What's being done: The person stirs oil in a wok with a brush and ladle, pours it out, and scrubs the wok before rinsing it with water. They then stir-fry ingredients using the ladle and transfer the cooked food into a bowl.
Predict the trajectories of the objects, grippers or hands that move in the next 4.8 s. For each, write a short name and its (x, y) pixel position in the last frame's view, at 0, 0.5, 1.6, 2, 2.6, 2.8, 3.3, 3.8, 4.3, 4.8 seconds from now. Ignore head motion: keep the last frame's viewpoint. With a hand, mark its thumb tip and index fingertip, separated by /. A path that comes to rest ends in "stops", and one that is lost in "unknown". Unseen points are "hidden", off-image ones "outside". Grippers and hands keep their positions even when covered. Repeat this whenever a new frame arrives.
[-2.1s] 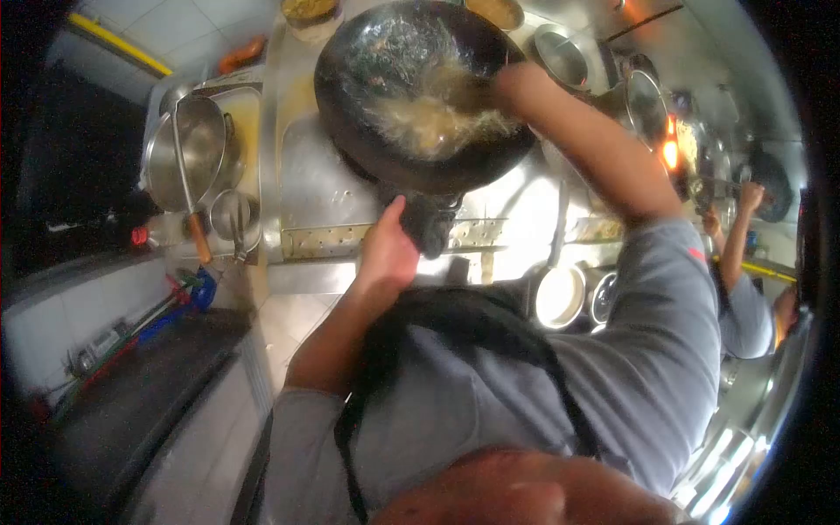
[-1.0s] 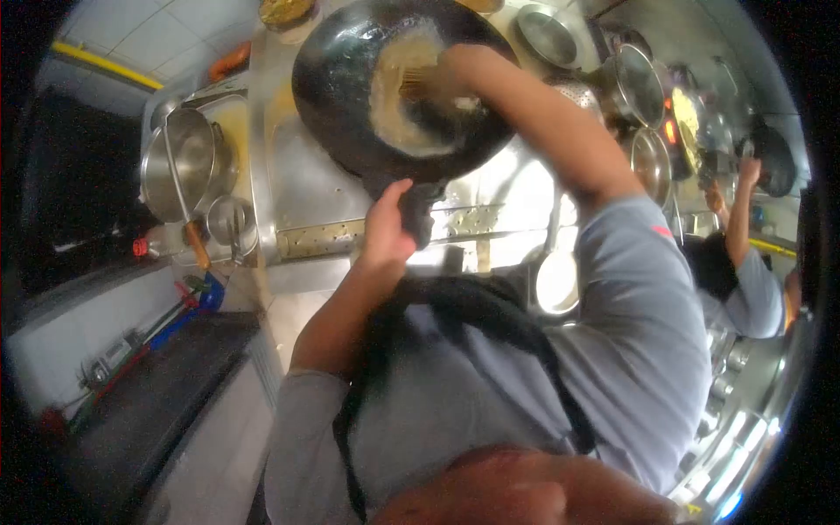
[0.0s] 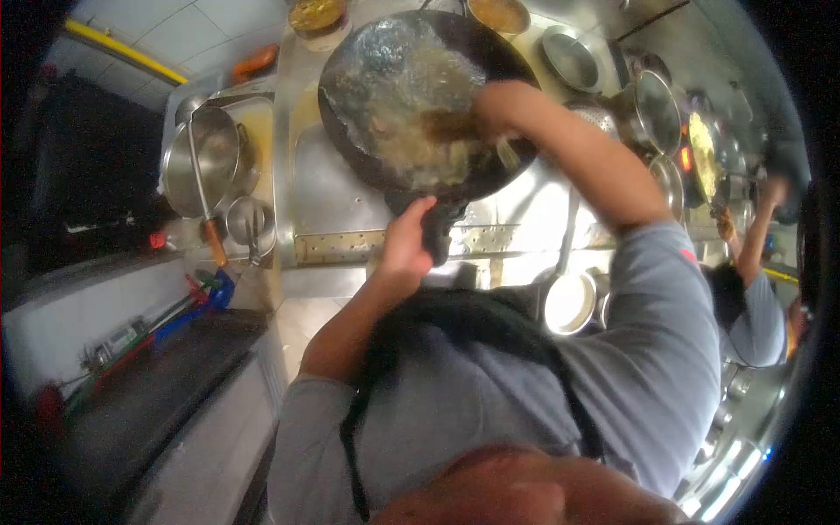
black wok: (428, 105) (430, 116) (441, 221) (456, 241) (476, 229) (484, 231) (441, 203) (441, 116) (441, 105) (442, 105)
bamboo wok brush: (455, 125) (544, 180) (584, 192) (517, 147) (527, 146) (530, 158) (546, 156) (542, 1) (480, 56) (444, 97)
dark cloth: (437, 226) (432, 229) (398, 337) (394, 363) (405, 353) (432, 346) (342, 319) (440, 232) (452, 222) (454, 226)
left hand: (432, 198)/(438, 199) (427, 194)/(432, 197) (395, 307)/(399, 306) (397, 334)/(392, 321) (427, 318)/(418, 305) (467, 298)/(458, 291) (342, 274)/(344, 269) (431, 206)/(439, 205) (441, 204)/(447, 206) (446, 203)/(453, 202)
right hand: (481, 128)/(480, 115) (551, 241)/(572, 206) (573, 250)/(593, 213) (539, 192)/(547, 163) (546, 190)/(549, 170) (545, 198)/(548, 183) (553, 206)/(571, 172) (520, 1)/outside (509, 85)/(503, 55) (489, 124)/(466, 97)

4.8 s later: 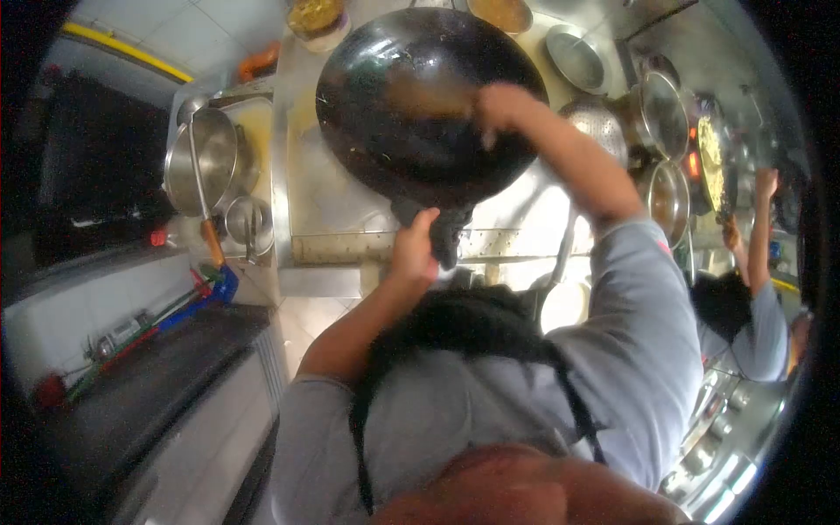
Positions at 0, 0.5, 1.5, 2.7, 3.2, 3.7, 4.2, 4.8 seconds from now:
bamboo wok brush: (440, 98) (374, 131) (490, 27) (495, 33) (512, 33) (567, 44) (510, 40) (528, 226)
dark cloth: (445, 231) (444, 232) (437, 230) (453, 234) (447, 234) (384, 284) (368, 288) (363, 287)
left hand: (436, 208)/(445, 207) (439, 209)/(444, 213) (434, 207)/(439, 205) (446, 210)/(458, 213) (445, 214)/(453, 215) (385, 292)/(378, 272) (353, 292)/(340, 280) (362, 292)/(341, 273)
right hand: (485, 127)/(463, 99) (431, 153)/(406, 112) (500, 65)/(500, 30) (507, 76)/(511, 55) (545, 80)/(541, 45) (575, 87)/(588, 43) (504, 85)/(532, 65) (503, 274)/(510, 266)

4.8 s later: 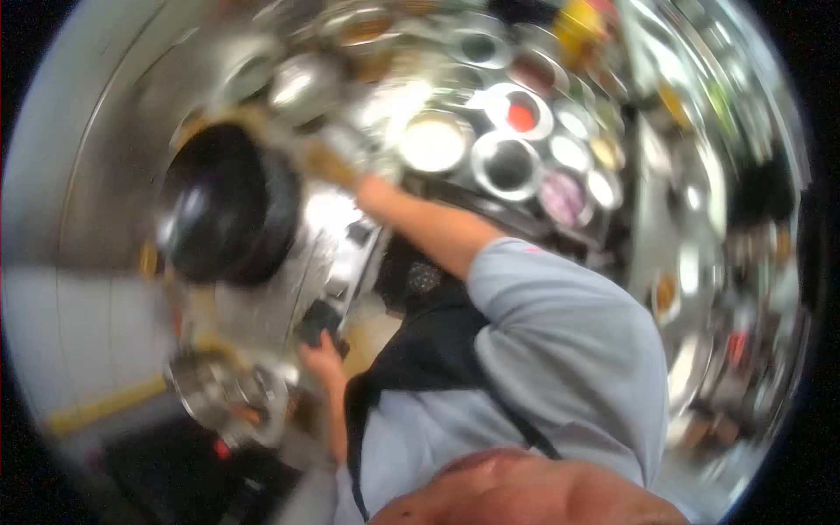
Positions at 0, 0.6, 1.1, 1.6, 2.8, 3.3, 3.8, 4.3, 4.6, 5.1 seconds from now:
long metal ladle with wooden handle: hidden hidden hidden hidden (210, 381) (202, 385) (170, 325) (195, 217) (239, 171) (253, 144)
square white bowl: (665, 295) (665, 295) (662, 292) (519, 225) (343, 440) (344, 427) (241, 384) (191, 259) (195, 230) (194, 201)
browned food pieces: (665, 293) (665, 293) (658, 291) (513, 222) (352, 433) (354, 418) (249, 376) (198, 254) (202, 230) (204, 205)
left hand: (326, 328)/(307, 336) (406, 239)/(394, 230) (633, 252)/(625, 246) (510, 262)/(504, 244) (361, 450)/(358, 443) (364, 433)/(361, 429) (257, 394)/(256, 386) (200, 278)/(206, 271) (194, 249)/(192, 254) (193, 222)/(187, 222)
right hand: (361, 199)/(360, 189) (630, 285)/(622, 284) (661, 308)/(656, 304) (564, 215)/(551, 208) (226, 382)/(228, 373) (209, 379)/(212, 377) (181, 298)/(190, 309) (286, 191)/(261, 182) (320, 165)/(305, 152) (330, 141)/(318, 135)

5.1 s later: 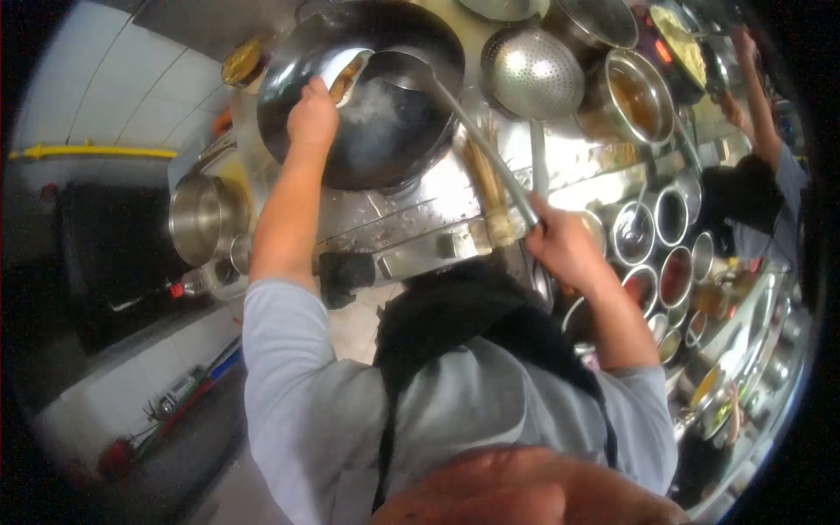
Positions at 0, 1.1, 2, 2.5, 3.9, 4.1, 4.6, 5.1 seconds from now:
dark cloth: (346, 276) (346, 276) hidden hidden (339, 277) (321, 294) (355, 333) (340, 278)
long metal ladle with wooden handle: (480, 142) (419, 145) (462, 248) (613, 476) (415, 156) (438, 149) (460, 128) (432, 147)
square white bowl: (344, 76) (197, 211) (380, 304) (594, 449) hidden hidden hidden hidden
browned food pieces: (348, 79) hidden (366, 89) (366, 89) (369, 134) (370, 131) (372, 136) (349, 79)
left hand: (324, 92)/(317, 86) (206, 240)/(209, 234) (359, 330)/(365, 316) (588, 445)/(590, 437) (334, 274)/(320, 269) (323, 291)/(313, 282) (366, 339)/(358, 313) (345, 284)/(328, 283)
right hand: (540, 230)/(533, 194) (477, 201)/(460, 162) (470, 326)/(464, 303) (557, 505)/(579, 489) (492, 238)/(485, 193) (511, 226)/(501, 179) (571, 195)/(540, 151) (509, 207)/(488, 161)

